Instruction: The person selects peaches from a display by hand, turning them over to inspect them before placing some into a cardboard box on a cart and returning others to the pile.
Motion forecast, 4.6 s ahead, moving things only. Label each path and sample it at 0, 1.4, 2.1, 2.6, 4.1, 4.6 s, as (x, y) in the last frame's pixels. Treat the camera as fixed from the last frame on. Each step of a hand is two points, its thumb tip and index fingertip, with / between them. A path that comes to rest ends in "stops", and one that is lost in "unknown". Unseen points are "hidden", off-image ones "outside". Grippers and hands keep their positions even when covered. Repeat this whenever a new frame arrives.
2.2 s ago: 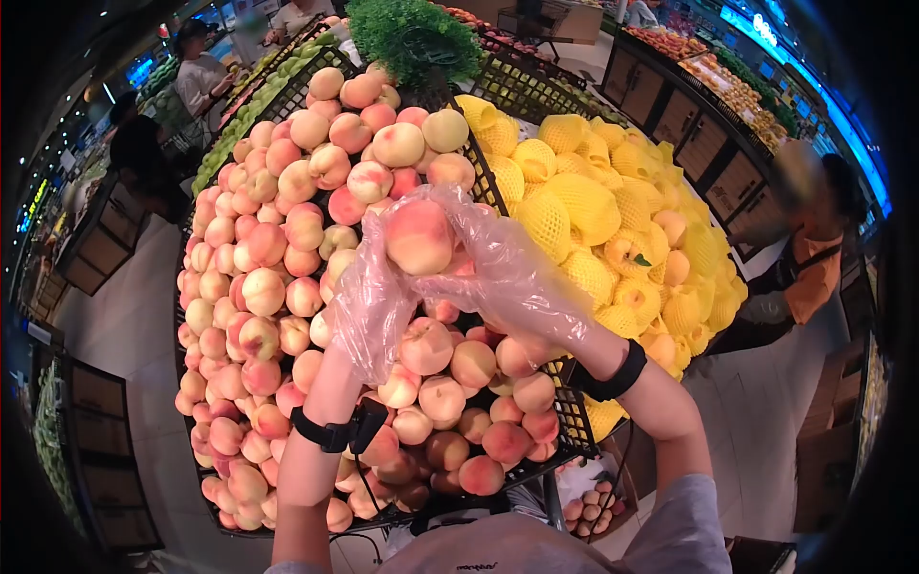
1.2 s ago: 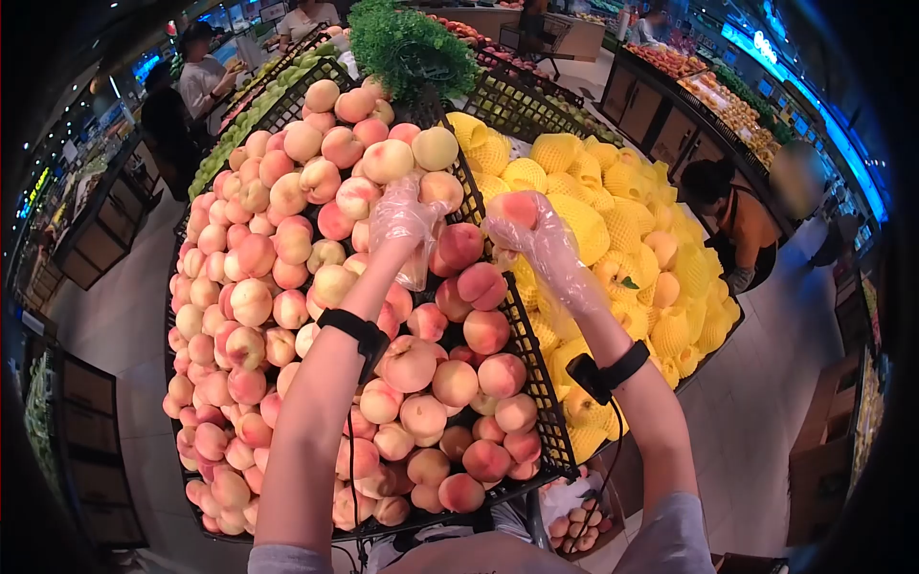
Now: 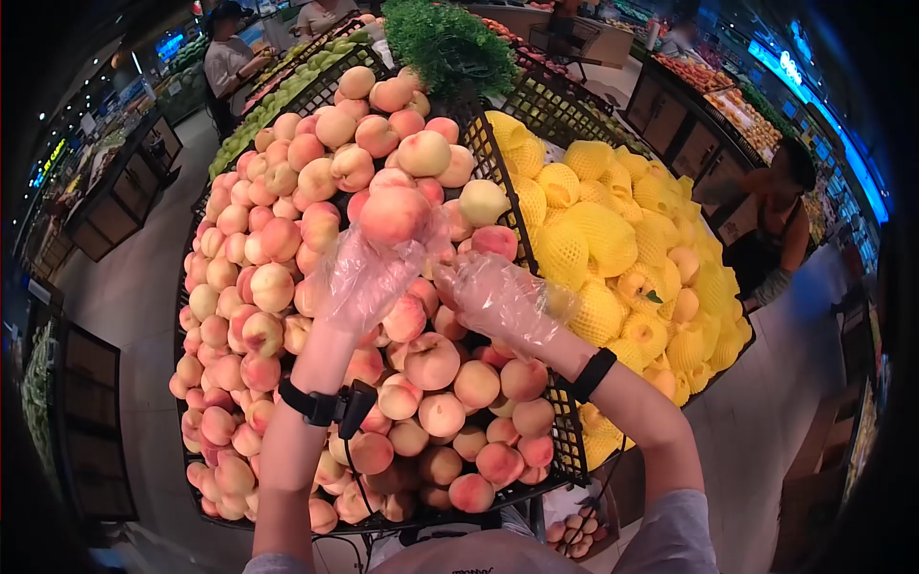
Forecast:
red and yellow peach: (395, 215) (432, 264) (457, 282) (465, 284) (506, 102) (447, 94)
left hand: (421, 248)/(412, 225) (438, 327)/(428, 289) (452, 326)/(448, 297) (452, 322)/(453, 303) (383, 100)/(380, 79) (437, 177)/(423, 134)
right hand: (458, 297)/(451, 274) (444, 307)/(450, 295) (485, 278)/(461, 241) (464, 323)/(462, 249) (499, 132)/(500, 79) (448, 112)/(441, 78)

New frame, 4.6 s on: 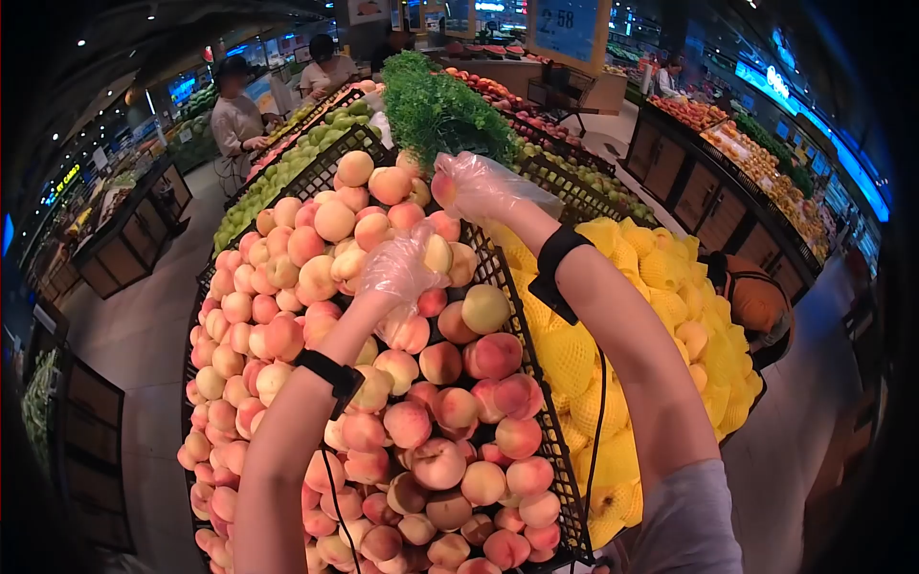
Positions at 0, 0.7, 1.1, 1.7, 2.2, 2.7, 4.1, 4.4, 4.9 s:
red and yellow peach: (447, 188) (428, 192) (435, 190) stops
pale yellow peach: (429, 254) (376, 221) (400, 246) (416, 263) (408, 257) (433, 259) (507, 232) (560, 225) (488, 306)
left hand: (440, 280)/(424, 231) (349, 205)/(383, 203) (367, 242)/(392, 225) (409, 270)/(414, 237) (393, 252)/(422, 242) (401, 264)/(414, 248) (304, 190)/(307, 186) (135, 177)/(154, 178) (403, 250)/(398, 233)
right hand: (449, 209)/(440, 170) (427, 185)/(431, 180) (417, 255)/(410, 215) (417, 303)/(402, 225) (426, 271)/(416, 209) (430, 290)/(424, 214) (490, 259)/(500, 202) (545, 250)/(539, 190) (481, 334)/(478, 291)

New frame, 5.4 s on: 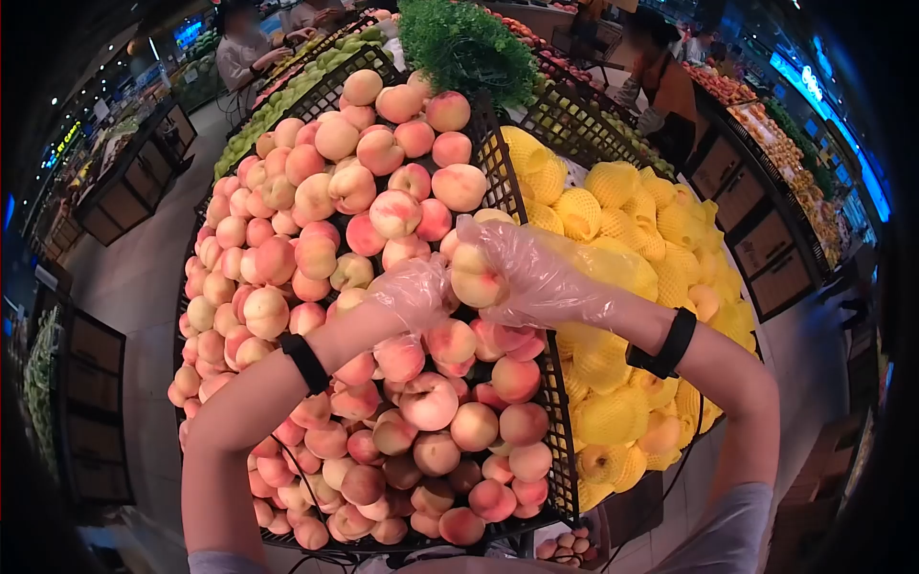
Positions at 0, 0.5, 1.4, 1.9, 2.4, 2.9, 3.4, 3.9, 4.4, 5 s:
blemished pink-green peach: (438, 291) (438, 278) (390, 327) (357, 317) (350, 353) (358, 408) (374, 463) (465, 538) outside outside
left hand: (442, 301)/(447, 286) (436, 301)/(443, 258) (408, 391)/(365, 268) (379, 386)/(339, 263) (374, 420)/(328, 291) (382, 468)/(325, 345) (395, 513)/(343, 396) (456, 560)/(454, 486) outside/(590, 558) outside
right hand: (475, 264)/(489, 285) (497, 306)/(476, 265) (422, 299)/(413, 264) (339, 348)/(325, 268) (334, 430)/(307, 293) (367, 482)/(319, 344) (401, 530)/(349, 412) outside/(448, 505) outside/(596, 553) outside

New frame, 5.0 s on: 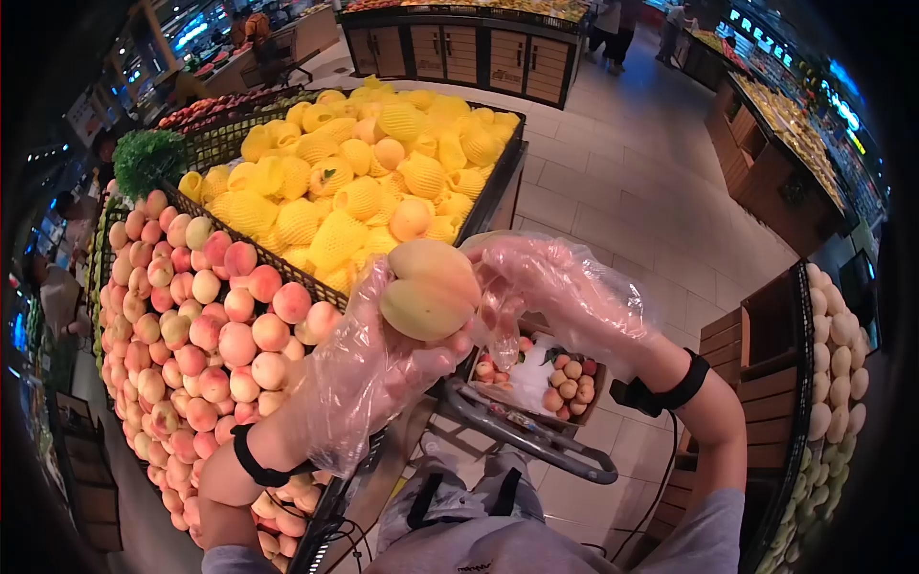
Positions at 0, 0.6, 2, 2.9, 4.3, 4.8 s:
blemished pink-green peach: (428, 288) (600, 340) (589, 366) hidden hidden hidden
left hand: (416, 292)/(445, 277) (578, 358)/(568, 324) (524, 320)/(509, 315) (262, 339)/(256, 330) (143, 315)/(155, 310) (146, 306)/(170, 296)
right hand: (492, 258)/(461, 270) (600, 361)/(599, 321) (587, 371)/(591, 355) (604, 274)/(600, 267) (171, 295)/(168, 284) (161, 268)/(164, 278)

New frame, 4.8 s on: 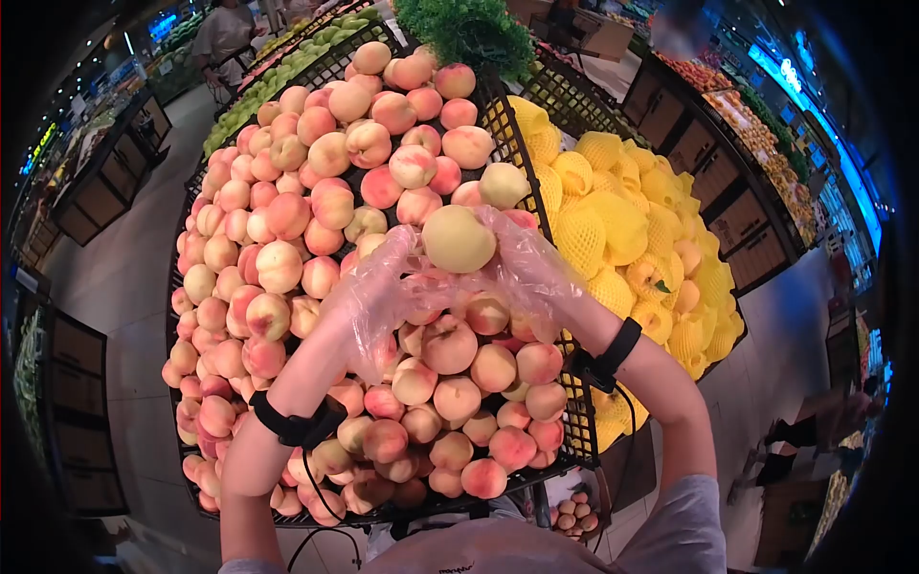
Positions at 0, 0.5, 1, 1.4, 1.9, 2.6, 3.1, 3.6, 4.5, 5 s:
pale yellow peach: (458, 238) (453, 287) (449, 241) (467, 202) (574, 217) (567, 222) (447, 240) stops
green leaf: hidden hidden hidden hidden hidden (464, 202) (374, 259) (460, 313) hidden hidden
left hand: (403, 230)/(439, 243) (424, 257)/(434, 256) (339, 230)/(342, 219) (401, 232)/(402, 223) (451, 272)/(454, 255) (451, 203)/(441, 203) (345, 258)/(343, 255) (436, 310)/(432, 308) (477, 358)/(465, 330) (366, 283)/(360, 273)
right hand: (475, 214)/(452, 216) (445, 302)/(435, 237) (454, 255)/(442, 227) (460, 230)/(463, 175) (560, 246)/(581, 182) (556, 256)/(571, 186) (444, 246)/(441, 239) (504, 319)/(502, 310) (601, 498)/(599, 504) (717, 421)/(714, 421)

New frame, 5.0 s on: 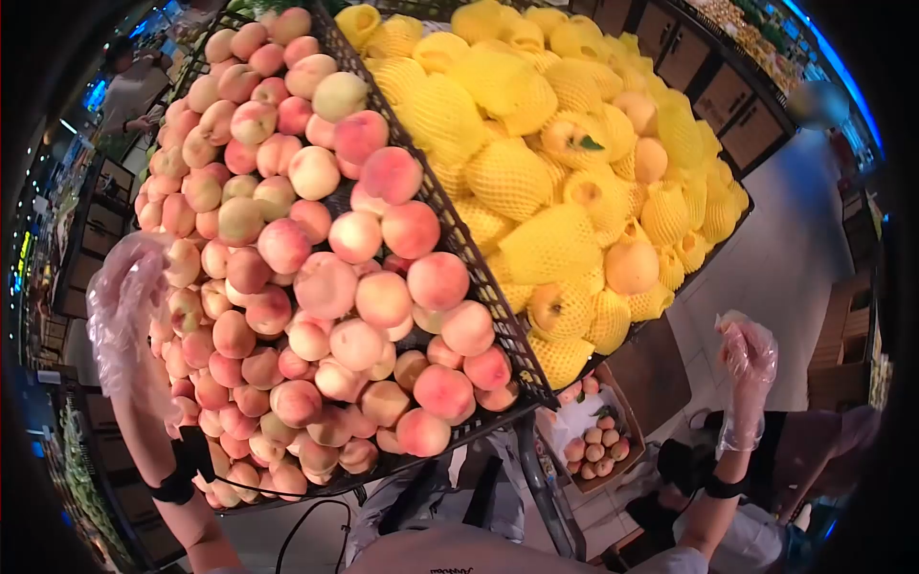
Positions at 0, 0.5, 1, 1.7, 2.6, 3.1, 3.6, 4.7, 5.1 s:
pale green peach: (340, 96) (340, 96) (312, 90) outside (369, 25) (340, 50) (324, 118) (312, 123) (312, 123)
cream-pink peach: (324, 129) (324, 129) (324, 129) (324, 129) (302, 82) (244, 103) (210, 120) (324, 95) (329, 93)
left hand: (151, 255)/(159, 247) (189, 213)/(200, 201) (141, 226)/(150, 221) (265, 125)/(264, 101) (301, 83)/(298, 79) (216, 95)/(243, 86) (186, 109)/(212, 95) (205, 114)/(215, 111) (209, 110)/(220, 108)
right hand: (725, 327)/(721, 327) (332, 104)/(348, 83) (310, 122)/(297, 84) outside (351, 35)/(367, 5) (313, 41)/(330, 41) (306, 112)/(314, 115) (342, 113)/(311, 88) (356, 112)/(305, 82)

